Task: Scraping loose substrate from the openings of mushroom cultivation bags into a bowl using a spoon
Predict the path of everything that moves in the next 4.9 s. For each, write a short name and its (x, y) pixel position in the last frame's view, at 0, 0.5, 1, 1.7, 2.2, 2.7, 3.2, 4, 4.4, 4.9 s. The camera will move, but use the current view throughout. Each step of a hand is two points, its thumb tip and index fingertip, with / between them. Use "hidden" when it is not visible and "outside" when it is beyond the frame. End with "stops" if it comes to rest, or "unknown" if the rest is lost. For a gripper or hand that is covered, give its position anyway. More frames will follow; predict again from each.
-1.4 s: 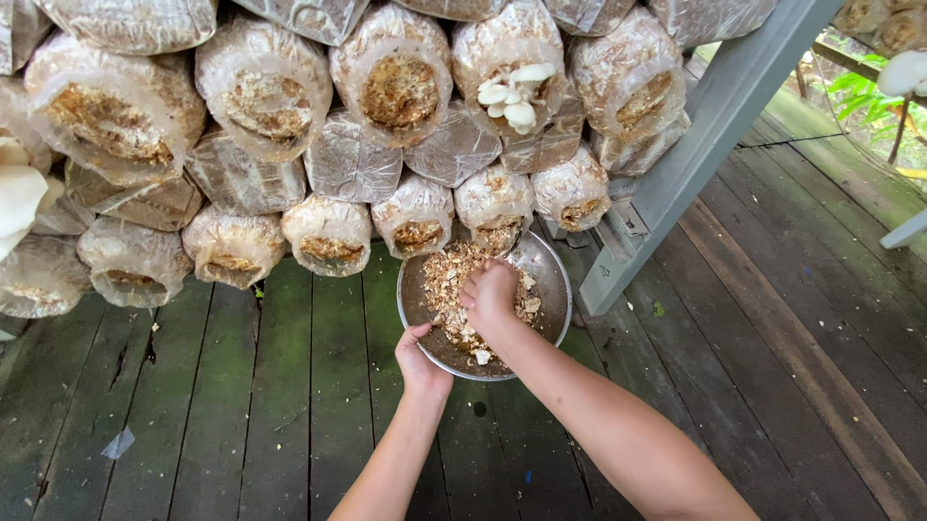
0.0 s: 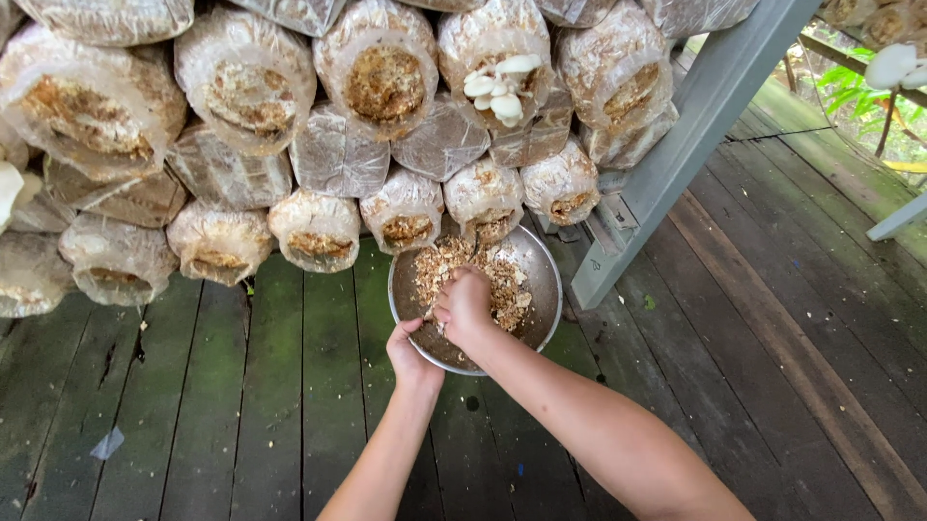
metal spoon: (475, 252) (477, 253) (500, 243) (486, 237) (502, 226) (507, 223) (505, 225) (494, 232) (493, 226) (506, 226)
left hand: (419, 316)/(425, 299) (420, 317)/(424, 301) (421, 318)/(428, 301) (416, 324)/(423, 305) (424, 326)/(430, 307) (420, 324)/(427, 305) (425, 323)/(431, 306) (432, 332)/(440, 313) stops
right hand: (459, 274)/(452, 273) (462, 277)/(455, 269) (486, 268)/(475, 265) (500, 257)/(508, 265) (518, 245)/(527, 255) (526, 239)/(535, 250) (521, 242)/(527, 255) (508, 241)/(511, 256) (505, 241)/(511, 254) (520, 244)/(517, 260)

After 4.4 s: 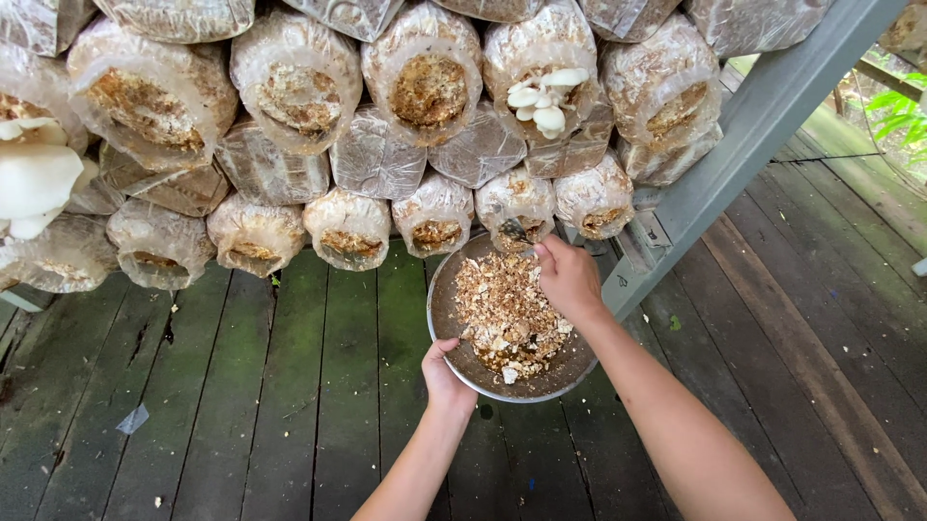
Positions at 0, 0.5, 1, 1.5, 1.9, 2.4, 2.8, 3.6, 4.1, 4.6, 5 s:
right hand: (534, 253)/(539, 266) (549, 256)/(545, 273) (535, 257)/(525, 280) (544, 252)/(532, 272) (533, 258)/(516, 277) (522, 271)/(507, 293) (534, 258)/(520, 283) (527, 269)/(528, 287) (533, 269)/(538, 282) (539, 260)/(539, 271) (533, 256)/(539, 269)

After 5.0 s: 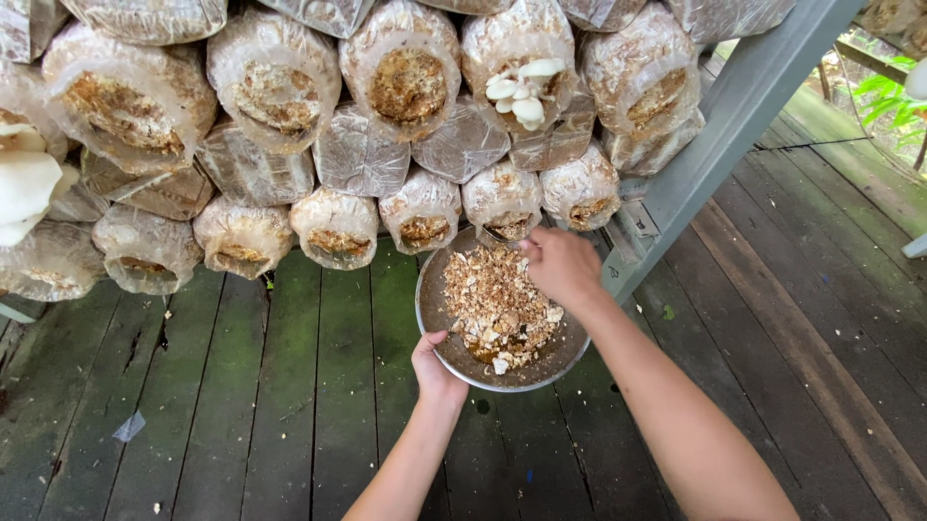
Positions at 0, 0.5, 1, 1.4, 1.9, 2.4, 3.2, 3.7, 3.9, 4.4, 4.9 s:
metal spoon: (511, 240) (531, 232) (531, 229) (527, 230) (521, 235) (517, 234) (525, 230) (536, 233) (537, 231) (535, 232) (516, 242)
right hand: (523, 249)/(530, 262) (544, 246)/(552, 255) (552, 237)/(561, 247) (544, 243)/(553, 253) (537, 244)/(551, 261) (530, 254)/(536, 272) (537, 256)/(544, 265) (544, 247)/(551, 273) (554, 250)/(559, 267) (537, 247)/(532, 263) (527, 258)/(530, 279)

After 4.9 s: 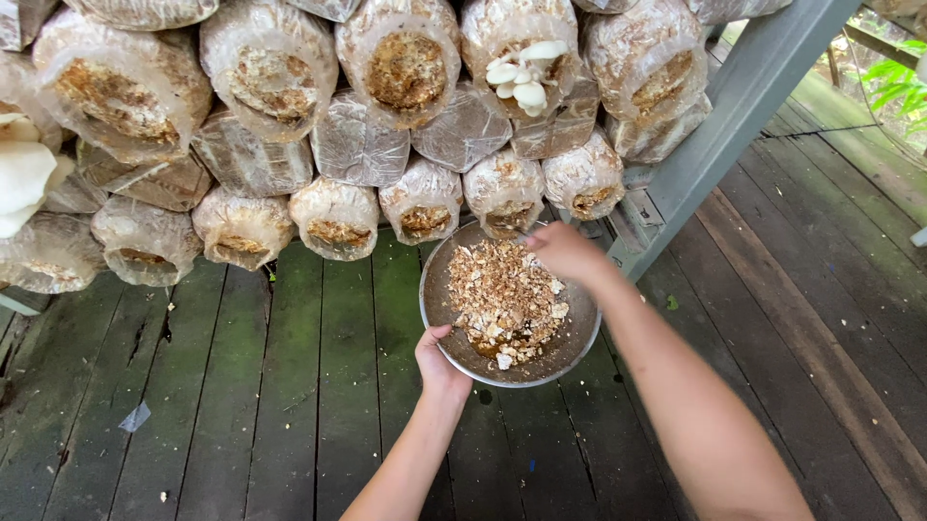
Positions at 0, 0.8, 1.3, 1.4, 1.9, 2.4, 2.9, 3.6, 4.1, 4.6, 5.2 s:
metal spoon: (520, 233) (536, 224) (538, 225) (536, 226) (537, 226) (536, 223) (527, 225) (538, 222) (528, 233) (534, 230) (542, 238)
right hand: (531, 249)/(534, 271) (550, 239)/(549, 264) (552, 247)/(563, 265) (549, 254)/(560, 270) (558, 243)/(566, 264) (550, 243)/(551, 264) (547, 252)/(548, 254) (552, 245)/(554, 245) (545, 258)/(546, 260) (553, 270)/(551, 271) (564, 259)/(567, 254)

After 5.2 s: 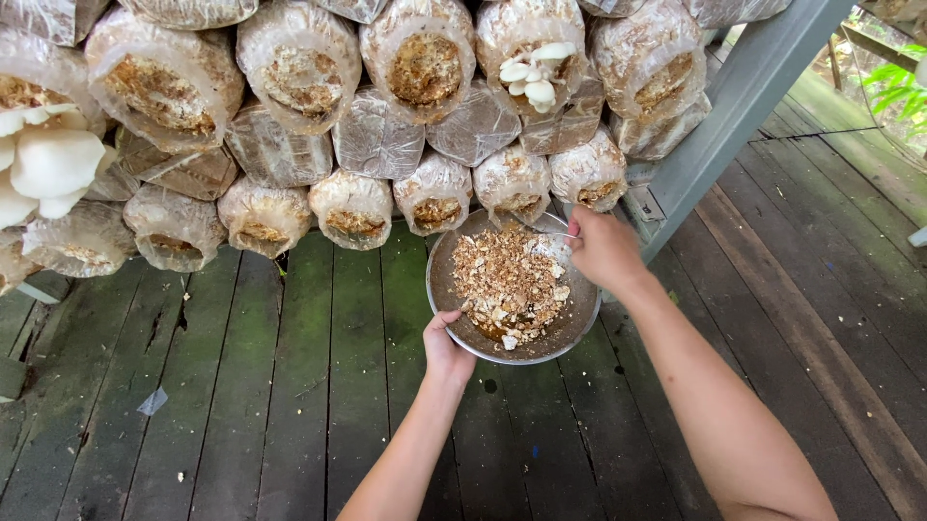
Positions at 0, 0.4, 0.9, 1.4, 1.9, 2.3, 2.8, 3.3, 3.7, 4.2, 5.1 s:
metal spoon: (547, 230) (529, 225) (519, 218) (527, 218) (519, 226) (522, 223) (533, 216) (531, 214) (535, 213) (531, 213) (542, 211)
right hand: (569, 251)/(571, 246) (547, 237)/(552, 233) (532, 233)/(542, 230) (539, 239)/(544, 239) (526, 254)/(528, 256) (528, 253)/(531, 257) (530, 237)/(537, 242) (528, 235)/(535, 239) (538, 238)/(545, 242) (532, 236)/(540, 240) (552, 233)/(557, 240)

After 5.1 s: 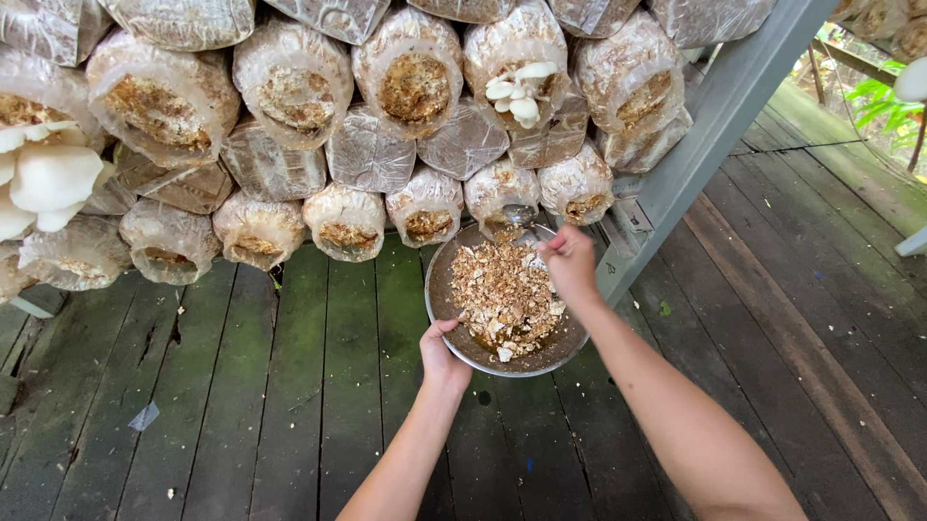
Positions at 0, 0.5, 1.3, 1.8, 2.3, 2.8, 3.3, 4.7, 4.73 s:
metal spoon: (530, 223) (513, 246) (512, 227) (518, 245) (517, 231) (523, 232) stops
left hand: (455, 322)/(462, 305) (455, 323)/(462, 306) (448, 316)/(459, 304) (416, 303)/(451, 296) stops
right hand: (540, 244)/(545, 251) (530, 265)/(538, 270) (524, 250)/(532, 256) (529, 265)/(541, 275) (526, 253)/(532, 251) (537, 258)/(541, 255) (526, 263)/(529, 255) (535, 258)/(543, 260) (533, 262)/(541, 264)

